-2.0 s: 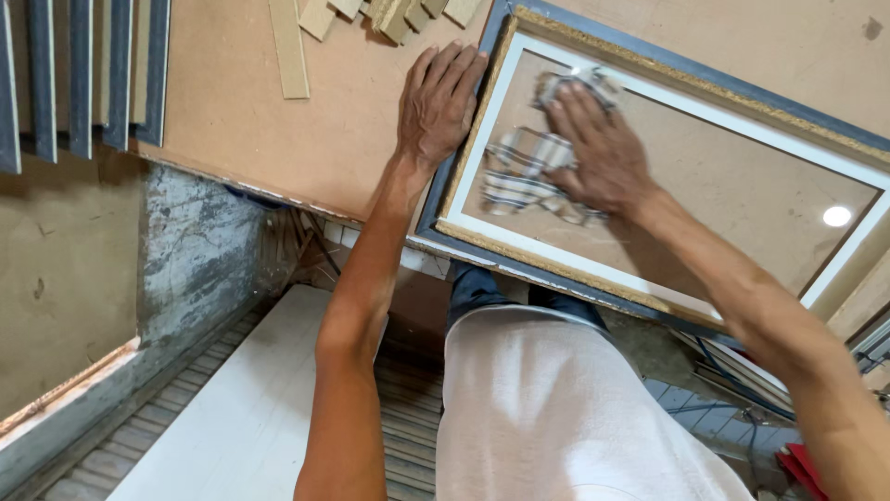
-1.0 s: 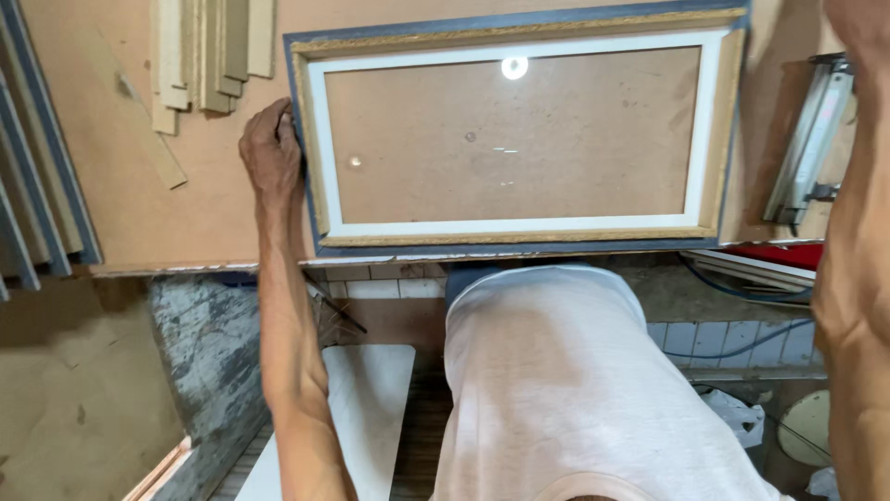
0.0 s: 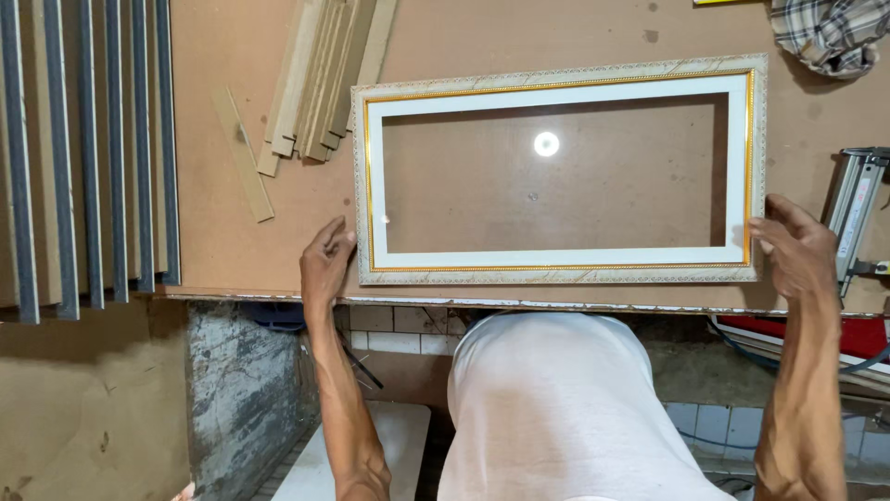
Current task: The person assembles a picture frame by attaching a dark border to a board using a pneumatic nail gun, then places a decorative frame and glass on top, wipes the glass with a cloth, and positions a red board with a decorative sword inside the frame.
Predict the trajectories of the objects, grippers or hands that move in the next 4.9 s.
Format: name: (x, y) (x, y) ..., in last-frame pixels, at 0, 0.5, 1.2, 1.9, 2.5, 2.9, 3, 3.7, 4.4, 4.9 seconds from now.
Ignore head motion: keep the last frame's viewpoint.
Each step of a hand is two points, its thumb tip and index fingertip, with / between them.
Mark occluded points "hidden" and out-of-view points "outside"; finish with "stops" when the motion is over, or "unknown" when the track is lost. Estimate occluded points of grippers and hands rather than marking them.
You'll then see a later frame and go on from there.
glazed picture frame with dark border: (556, 173) (574, 107) (577, 228) (568, 185) (554, 168) stops
red backing board with decorative sword: hidden hidden hidden hidden (578, 474) (578, 474) (578, 474) (578, 474) (573, 479) outside
left hand: (348, 228)/(343, 216) (329, 132)/(323, 131) (309, 260)/(275, 247) (542, 121)/(524, 95) (565, 96)/(535, 87) (566, 95)/(548, 75) (568, 93)/(549, 71) (613, 388)/(606, 378) (576, 394)/(569, 382) (588, 417)/(587, 406)
right hand: (765, 212)/(775, 191) (843, 118)/(851, 110) outside (575, 294)/(565, 293) (551, 283)/(540, 284) (566, 350)/(557, 347) (576, 351)/(566, 347) (614, 419)/(610, 412) (584, 496)/outside outside

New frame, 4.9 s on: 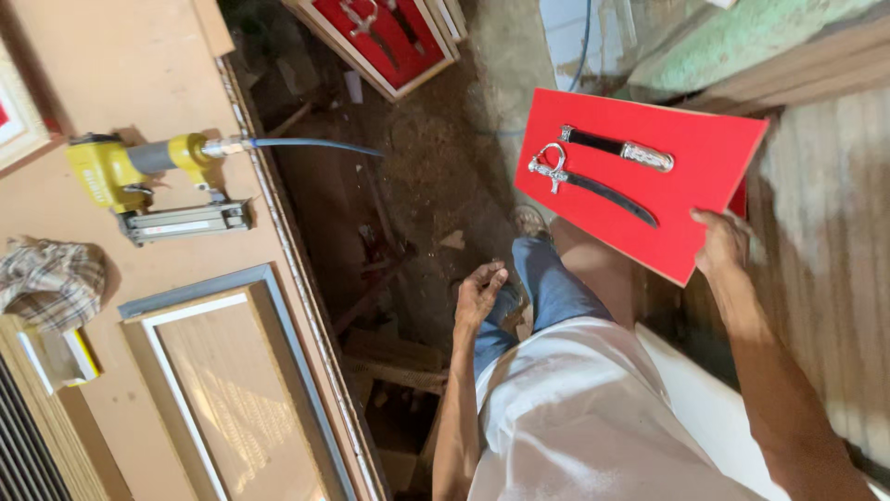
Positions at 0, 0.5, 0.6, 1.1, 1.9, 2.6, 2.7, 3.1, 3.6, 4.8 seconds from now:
red backing board with decorative sword: (633, 178) (494, 11) (428, 2) (288, 152) (322, 387) (350, 423) (343, 419) (329, 396) (323, 408) outside
left hand: (506, 270)/(502, 261) (414, 126)/(422, 112) (348, 128)/(357, 104) (167, 250)/(203, 249) (235, 438)/(258, 432) (271, 470)/(292, 459) (269, 467)/(289, 456) (264, 452)/(287, 445) (262, 467)/(283, 453) outside
right hand: (691, 202)/(693, 186) (664, 144)/(649, 109) (601, 145)/(586, 123) (395, 84)/(378, 45) (278, 329)/(259, 334) (305, 340)/(290, 345) (306, 347)/(288, 346) (289, 331)/(252, 319) (261, 344)/(250, 343) (112, 249)/(101, 253)

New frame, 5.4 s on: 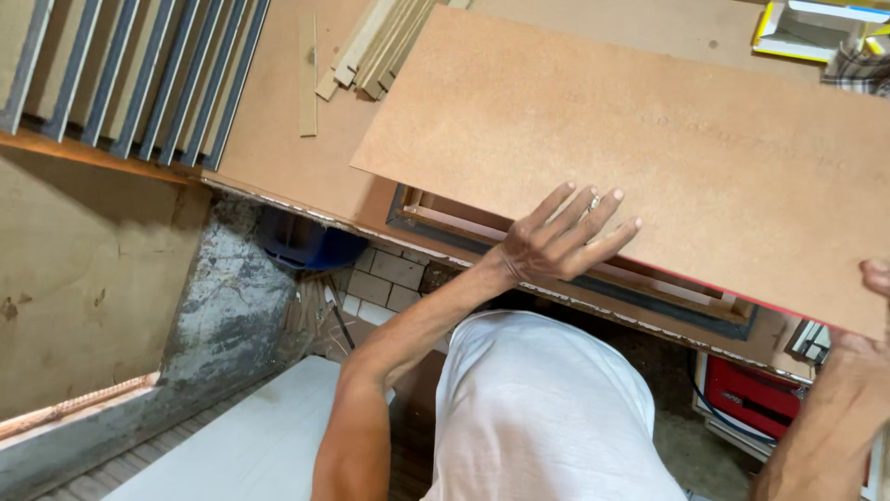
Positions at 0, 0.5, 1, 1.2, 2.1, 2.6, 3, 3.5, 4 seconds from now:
red backing board with decorative sword: (640, 160) (603, 187) (595, 188) (600, 191) (594, 195) (575, 199) (583, 188) (582, 188) (579, 205)
left hand: (606, 238)/(631, 221) (562, 265)/(586, 251) (408, 178)/(394, 169) (407, 180)/(397, 172) (416, 192)/(402, 176) (428, 249)/(394, 194) (423, 244)/(394, 195) (415, 186)/(400, 158) (473, 87)/(470, 68)
right hand: (842, 279)/(855, 225) (760, 285)/(793, 241) (742, 271)/(773, 237) (748, 268)/(773, 236) (743, 286)/(786, 258) (708, 335)/(744, 305) (707, 338)/(745, 306) (735, 294)/(763, 276) (756, 203)/(797, 146)

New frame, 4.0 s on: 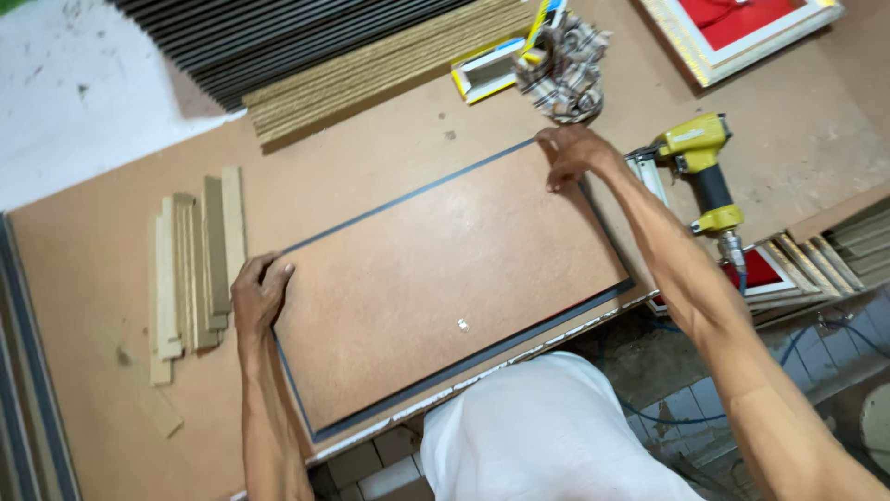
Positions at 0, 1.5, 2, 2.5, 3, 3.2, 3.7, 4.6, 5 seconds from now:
red backing board with decorative sword: (445, 281) (463, 254) (466, 238) (429, 290) (433, 272) (436, 267) (424, 256) (441, 273) (436, 275)
left hand: (290, 263)/(275, 250) (456, 197)/(431, 168) (454, 197)/(431, 180) (546, 295)/(520, 251) (546, 316)/(543, 292) (528, 316)/(529, 292) (403, 370)/(400, 356) (390, 406)/(333, 389) (387, 406)/(331, 390)
right hand: (550, 190)/(539, 138) (524, 197)/(525, 160) (513, 202)/(514, 171) (526, 203)/(512, 151) (547, 191)/(530, 135) (552, 184)/(534, 129) (550, 170)/(531, 134) (607, 292)/(608, 261) (608, 296)/(608, 261)

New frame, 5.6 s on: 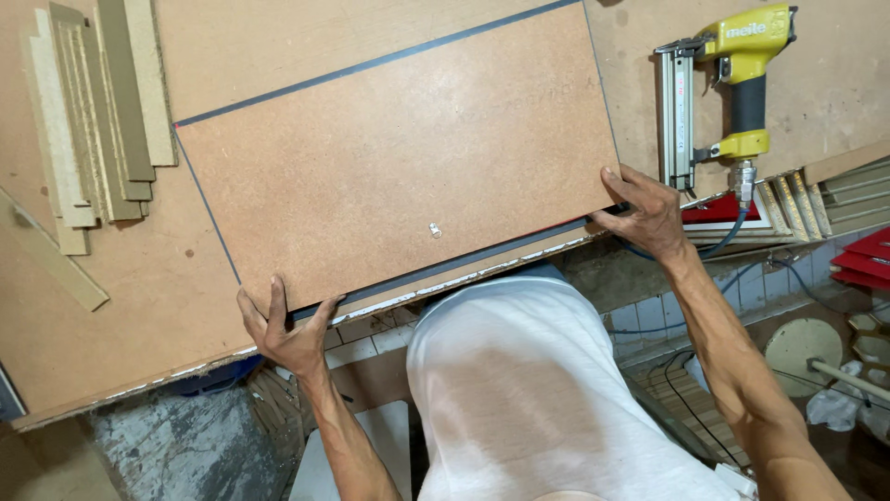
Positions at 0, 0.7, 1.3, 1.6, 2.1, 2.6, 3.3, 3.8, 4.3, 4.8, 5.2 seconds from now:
red backing board with decorative sword: (406, 157) (395, 159) (386, 170) stops
yellow pneumatic nail gun: (726, 95) (726, 95) (726, 95) (721, 98) (766, 180) (684, 225) (692, 233) (697, 202) (680, 131) (679, 126) (684, 132)
left hand: (340, 302)/(279, 280) (416, 233)/(381, 190) (588, 218)/(597, 146) (583, 221)/(595, 153) (590, 221)/(603, 156) (591, 221)/(606, 158) (594, 223)/(606, 160) (598, 170)/(605, 129) (576, 75)/(594, 66) stops
right hand: (594, 213)/(603, 169) (587, 216)/(597, 174) (693, 149)/(732, 102) (719, 116)/(721, 92) (768, 227)/(762, 196) (715, 268)/(685, 211) (735, 266)/(695, 216) (735, 242)/(717, 192) (712, 172)/(702, 129) (711, 169)/(699, 124) (721, 171)/(723, 143)

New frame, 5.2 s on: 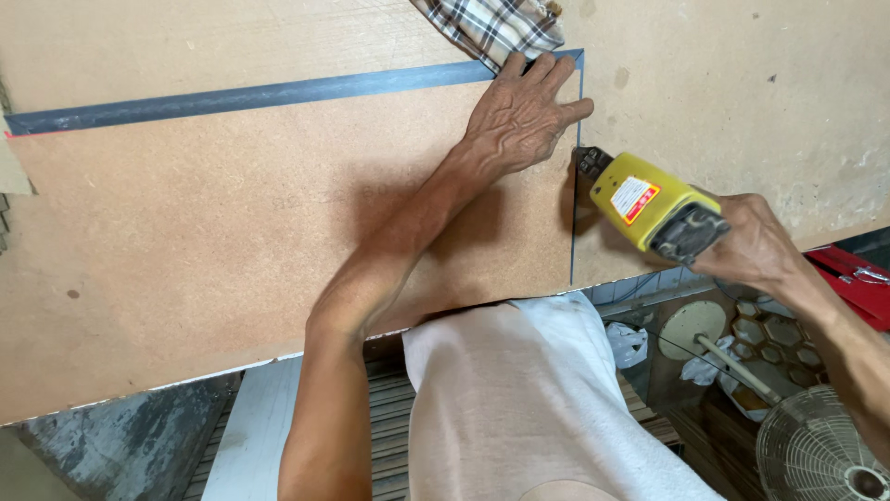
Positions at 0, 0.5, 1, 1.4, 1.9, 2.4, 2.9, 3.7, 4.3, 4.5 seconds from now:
yellow pneumatic nail gun: (651, 206) (652, 197) (630, 148) (627, 150) (586, 157) (482, 144) (483, 149) (285, 154) (267, 142) (261, 146)
left hand: (556, 115)/(584, 105) (295, 105)/(280, 81) (310, 124)/(291, 102) (312, 129)/(290, 106) (288, 132)/(249, 99) (198, 165)/(154, 114) (200, 167)/(154, 117) (229, 147)/(178, 101) (254, 138)/(207, 90) (252, 134)/(206, 86)
right hand: (674, 249)/(684, 220) (642, 232)/(640, 208) (618, 176)/(615, 138) (617, 190)/(616, 150) (578, 196)/(575, 150) (486, 182)/(481, 141) (489, 192)/(486, 150) (308, 195)/(302, 152) (291, 189)/(290, 146) (293, 196)/(286, 154)

